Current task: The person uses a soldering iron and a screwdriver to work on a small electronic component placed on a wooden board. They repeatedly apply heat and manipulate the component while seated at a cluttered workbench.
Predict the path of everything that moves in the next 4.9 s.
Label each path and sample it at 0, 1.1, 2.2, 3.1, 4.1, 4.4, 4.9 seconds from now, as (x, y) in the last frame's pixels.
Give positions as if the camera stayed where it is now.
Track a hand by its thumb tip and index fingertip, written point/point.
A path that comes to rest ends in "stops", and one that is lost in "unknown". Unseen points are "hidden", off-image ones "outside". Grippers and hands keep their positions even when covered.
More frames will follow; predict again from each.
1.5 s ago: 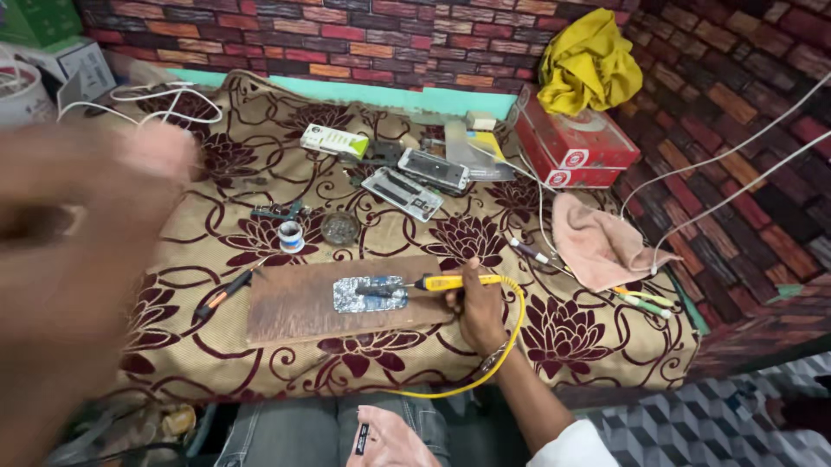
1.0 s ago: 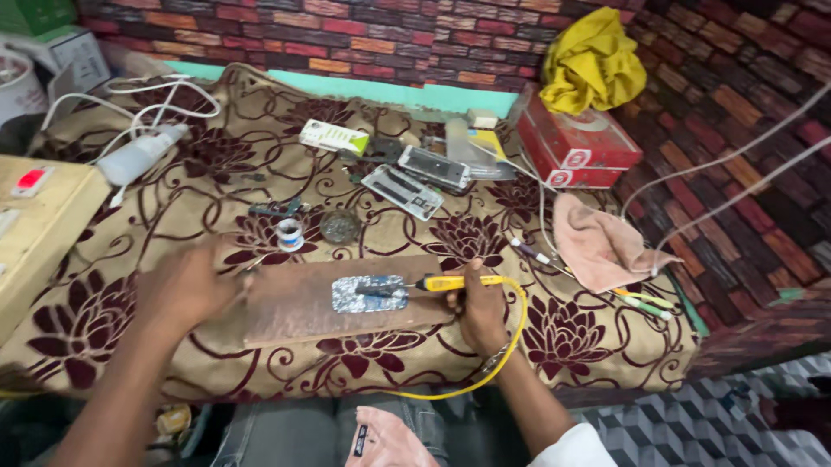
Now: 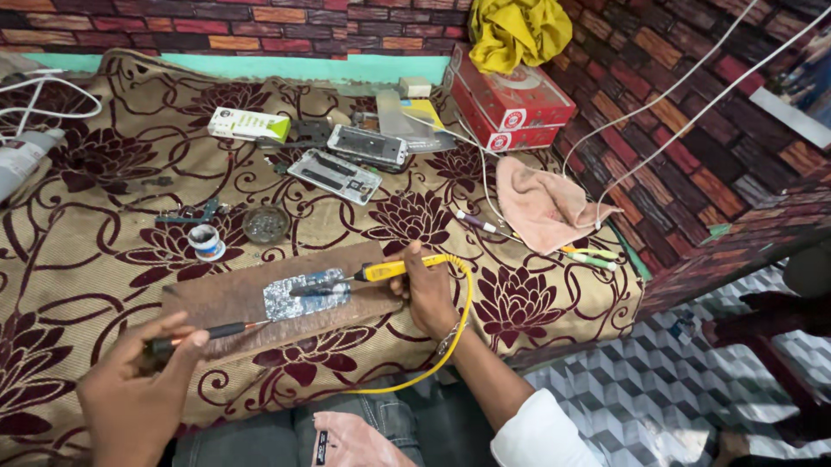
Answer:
yellow soldering iron: (375, 272) (404, 280) (388, 319) (395, 328) (428, 329) (429, 328) (436, 329)
orange and black screwdriver: (214, 333) (249, 363) (210, 409) (214, 416) (243, 423) (248, 422) (256, 426)
left hand: (195, 336)/(180, 316) (234, 381)/(209, 364) (191, 437)/(175, 428) (194, 442)/(187, 425) (225, 454)/(215, 436) (230, 449)/(218, 436) (241, 455)/(231, 440)
right hand: (415, 244)/(391, 263) (440, 251)/(415, 273) (417, 286)/(400, 307) (417, 295)/(405, 316) (447, 295)/(438, 316) (446, 297)/(437, 316) (450, 301)/(447, 316)

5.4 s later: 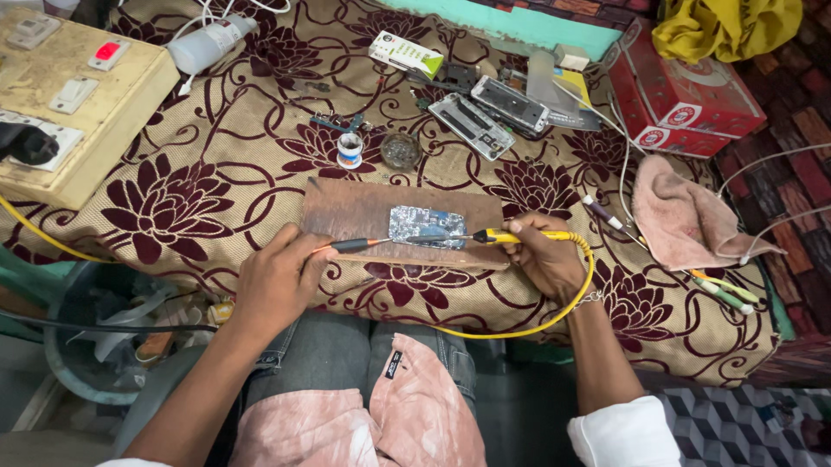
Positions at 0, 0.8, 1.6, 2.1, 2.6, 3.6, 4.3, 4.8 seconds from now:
yellow soldering iron: (496, 236) (504, 236) (514, 235) (521, 231) (517, 235) (529, 235) (544, 236) (546, 235)
orange and black screwdriver: (344, 245) (353, 250) (355, 247) (354, 246) (353, 247) (359, 249) (368, 253) (368, 252)
left hand: (332, 253)/(326, 243) (341, 259)/(333, 249) (345, 256)/(334, 248) (343, 256)/(331, 248) (342, 257)/(331, 248) (347, 259)/(336, 248) (355, 265)/(344, 253) (355, 262)/(343, 252)
right hand: (514, 224)/(508, 229) (528, 220)/(514, 227) (556, 210)/(524, 227) (572, 207)/(531, 225) (570, 208)/(529, 227) (589, 208)/(544, 227) (614, 212)/(560, 230) (622, 208)/(561, 229)

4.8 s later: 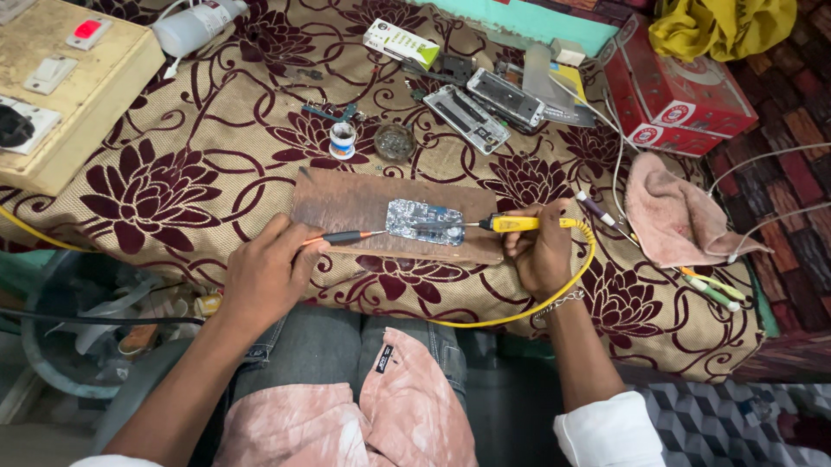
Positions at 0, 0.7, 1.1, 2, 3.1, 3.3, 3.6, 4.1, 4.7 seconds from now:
yellow soldering iron: (503, 224) (501, 223) (495, 224) (494, 230) (502, 239) (505, 236) (515, 234) stops
orange and black screwdriver: (338, 237) (336, 235) (334, 233) (334, 239) (345, 250) (346, 249) (350, 249) stops
left hand: (326, 245)/(316, 237) (325, 243)/(315, 234) (323, 242)/(313, 234) (322, 247)/(313, 238) (332, 259)/(322, 249) (333, 257)/(323, 248) (337, 259)/(327, 248) stops
right hand: (566, 200)/(516, 219) (567, 201)/(516, 218) (559, 201)/(513, 218) (558, 206)/(511, 221) (568, 217)/(516, 232) (571, 216)/(519, 231) (584, 211)/(535, 226) (597, 212)/(540, 226) (559, 210)/(538, 222)

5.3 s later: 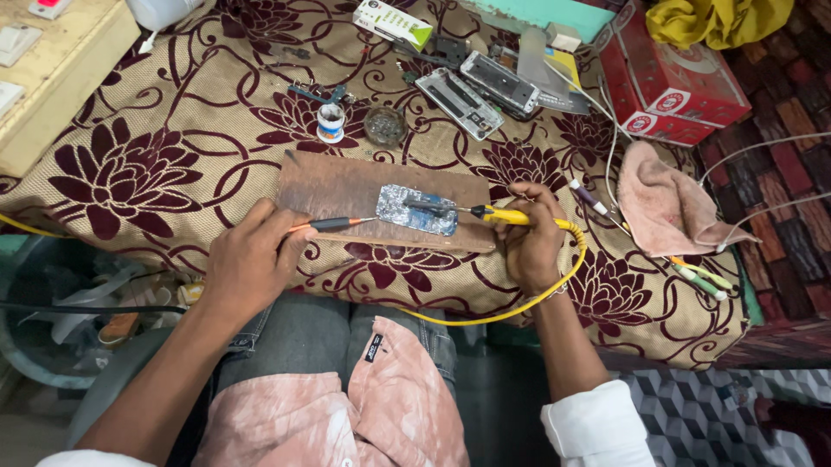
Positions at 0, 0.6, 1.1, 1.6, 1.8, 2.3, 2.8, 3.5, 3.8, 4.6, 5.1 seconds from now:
yellow soldering iron: (493, 214) (497, 215) (505, 217) (527, 216) (526, 219) (526, 214) (532, 208) (528, 209) (533, 210) (542, 207) (545, 210)
orange and black screwdriver: (326, 224) (328, 223) (336, 224) (349, 223) (350, 224) (350, 224) (349, 222) (354, 222) (358, 225) (368, 225) (369, 223)
left hand: (311, 233)/(302, 222) (313, 233)/(305, 220) (322, 233)/(312, 223) (336, 233)/(322, 225) (338, 233)/(324, 225) (339, 233)/(326, 223) (336, 231)/(323, 224) (340, 234)/(327, 224) (344, 235)/(331, 225) (356, 234)/(342, 224) (357, 234)/(343, 224)
right hand: (526, 203)/(514, 187) (530, 205)/(515, 201) (542, 209)/(524, 209) (564, 205)/(551, 202) (564, 205)/(549, 202) (568, 192)/(550, 194) (605, 184)/(557, 202) (598, 184)/(554, 202) (603, 185)/(560, 202) (624, 188)/(566, 202) (627, 186)/(573, 205)

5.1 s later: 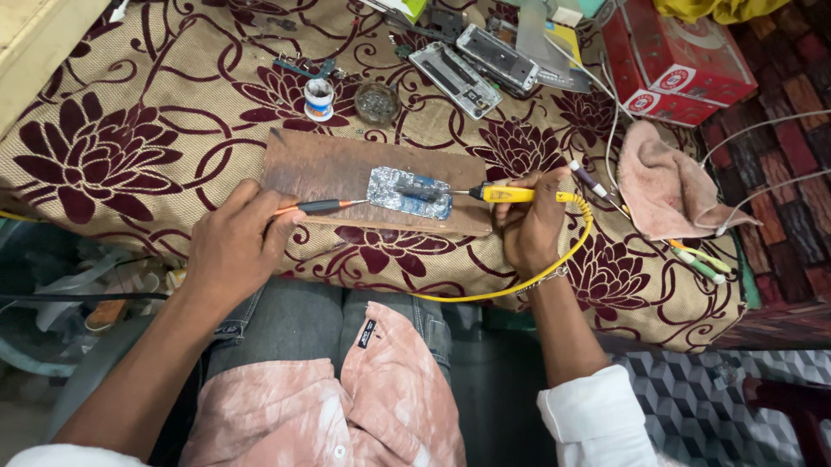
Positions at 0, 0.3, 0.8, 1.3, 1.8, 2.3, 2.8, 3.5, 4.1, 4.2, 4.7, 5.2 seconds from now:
right hand: (568, 171)/(521, 189) (564, 172)/(516, 188) (560, 172)/(513, 182) (568, 171)/(518, 188) (560, 173)/(515, 185) (558, 174)/(516, 183) (566, 169)/(522, 186) (564, 172)/(521, 182) (557, 178)/(514, 186) (555, 178)/(512, 186) (548, 178)/(507, 187) (562, 178)/(516, 189)

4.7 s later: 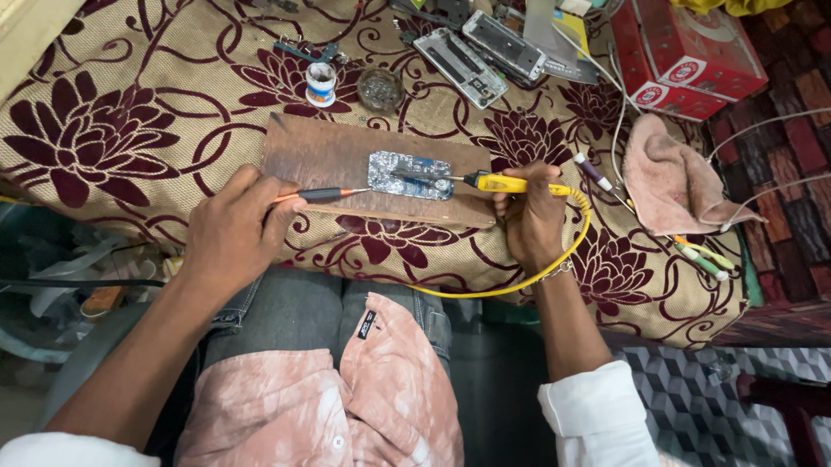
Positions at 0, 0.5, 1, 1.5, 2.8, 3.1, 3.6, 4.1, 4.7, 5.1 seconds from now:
yellow soldering iron: (488, 183) (497, 186) (495, 188) (490, 191) (488, 202) (495, 200) (499, 202) (498, 202) stops
orange and black screwdriver: (316, 195) (318, 200) (319, 199) (322, 204) (319, 213) stops
small blue and silver circuit board: (410, 175) (410, 175) (410, 175) (410, 175) (410, 175) (414, 190) (416, 194) (416, 194) (413, 195) (406, 198)
left hand: (300, 204)/(288, 194) (302, 211)/(289, 201) (303, 208)/(291, 199) (306, 213)/(296, 203) (305, 222)/(292, 210) stops
right hand: (556, 170)/(513, 180) (570, 171)/(523, 182) (565, 172)/(521, 183) (554, 181)/(515, 190) (529, 180)/(512, 197) (552, 182)/(519, 194) (560, 183)/(522, 198) (559, 185)/(522, 199) (554, 188)/(519, 199) (551, 193)/(515, 200)

